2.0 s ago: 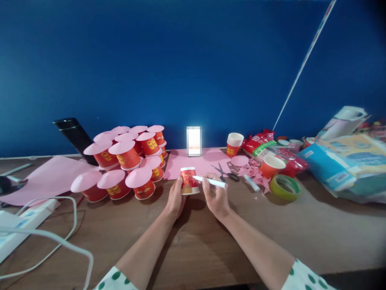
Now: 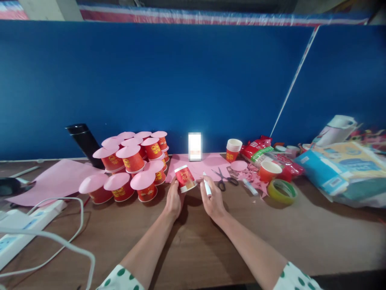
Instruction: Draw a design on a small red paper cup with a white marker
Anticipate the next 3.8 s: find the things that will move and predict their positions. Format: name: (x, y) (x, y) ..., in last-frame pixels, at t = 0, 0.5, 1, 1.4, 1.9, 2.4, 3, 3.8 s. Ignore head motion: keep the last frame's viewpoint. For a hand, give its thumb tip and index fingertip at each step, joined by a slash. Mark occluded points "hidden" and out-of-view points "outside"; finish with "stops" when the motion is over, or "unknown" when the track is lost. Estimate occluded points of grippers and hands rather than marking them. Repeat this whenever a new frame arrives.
white marker: (207, 185) (207, 185) (209, 185) (212, 181) (213, 180) (215, 179) (210, 183) (209, 184)
left hand: (179, 179)/(183, 175) (181, 179)/(185, 178) (177, 178)/(185, 178) (177, 179)/(184, 179) (180, 178)/(185, 179) (183, 178)/(189, 177) (187, 179)/(189, 178) (188, 180)/(189, 178)
right hand: (203, 183)/(198, 178) (203, 183)/(199, 177) (205, 182)/(201, 174) (209, 179)/(204, 174) (210, 178)/(207, 176) (212, 177)/(208, 175) (207, 182)/(202, 181) (205, 182)/(201, 181)

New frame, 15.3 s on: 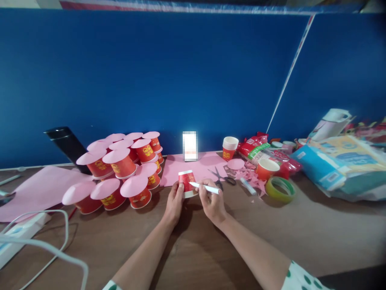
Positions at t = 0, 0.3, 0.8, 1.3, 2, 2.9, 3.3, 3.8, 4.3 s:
small red paper cup: (188, 184) (187, 183) (187, 184) (187, 183) (179, 181) (185, 178) stops
left hand: (182, 184)/(185, 181) (182, 183)/(186, 181) (182, 184)/(186, 181) (181, 183)/(185, 181) (172, 182)/(181, 179) (172, 181)/(185, 176) (191, 191)/(185, 177) (186, 187)/(185, 180) (188, 188)/(187, 183)
right hand: (201, 185)/(198, 189) (203, 184)/(199, 187) (204, 184)/(200, 186) (204, 183)/(200, 187) (195, 189)/(192, 181) (196, 190)/(193, 180) (201, 188)/(196, 180) (196, 189)/(194, 183) (196, 190)/(194, 184)

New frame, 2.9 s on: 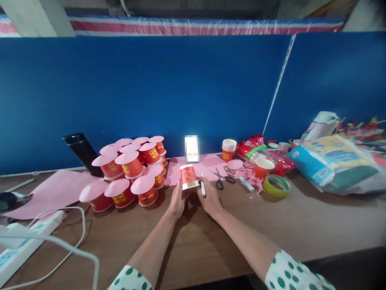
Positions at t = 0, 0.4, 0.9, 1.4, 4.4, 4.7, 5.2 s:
small red paper cup: (189, 177) (191, 178) (188, 179) (189, 178) (199, 173) (201, 172) (197, 176)
white marker: (203, 186) (204, 186) (203, 188) (203, 187) (212, 185) stops
left hand: (176, 180)/(188, 176) (194, 190)/(189, 177) (190, 186)/(188, 180) (192, 187)/(190, 182) (217, 235)/(223, 231) (188, 173)/(188, 173) (189, 180)/(191, 178)
right hand: (199, 188)/(196, 180) (203, 187)/(199, 180) (198, 188)/(197, 182) (199, 189)/(197, 183) (206, 181)/(206, 181) stops

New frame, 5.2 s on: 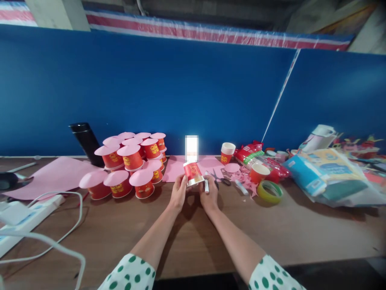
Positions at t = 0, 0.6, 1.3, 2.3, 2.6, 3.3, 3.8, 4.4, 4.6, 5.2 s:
small red paper cup: (194, 174) (190, 174) (188, 174) (187, 174) (186, 175) (185, 172) (183, 168) (187, 171) stops
white marker: (206, 184) (205, 184) (202, 186) (202, 185) (202, 185) (204, 186) (213, 175) (205, 182) stops
left hand: (186, 176)/(188, 176) (185, 175)/(186, 175) (181, 175)/(186, 174) (189, 181)/(186, 176) (189, 180)/(186, 176) (185, 178)/(185, 175) (177, 174)/(185, 172) (183, 176)/(188, 172) stops
right hand: (202, 182)/(202, 179) (201, 183)/(200, 178) (200, 185)/(197, 180) (197, 185)/(197, 179) (197, 185)/(197, 179) (202, 184)/(199, 178) (208, 172)/(206, 170) (200, 181)/(198, 175) stops

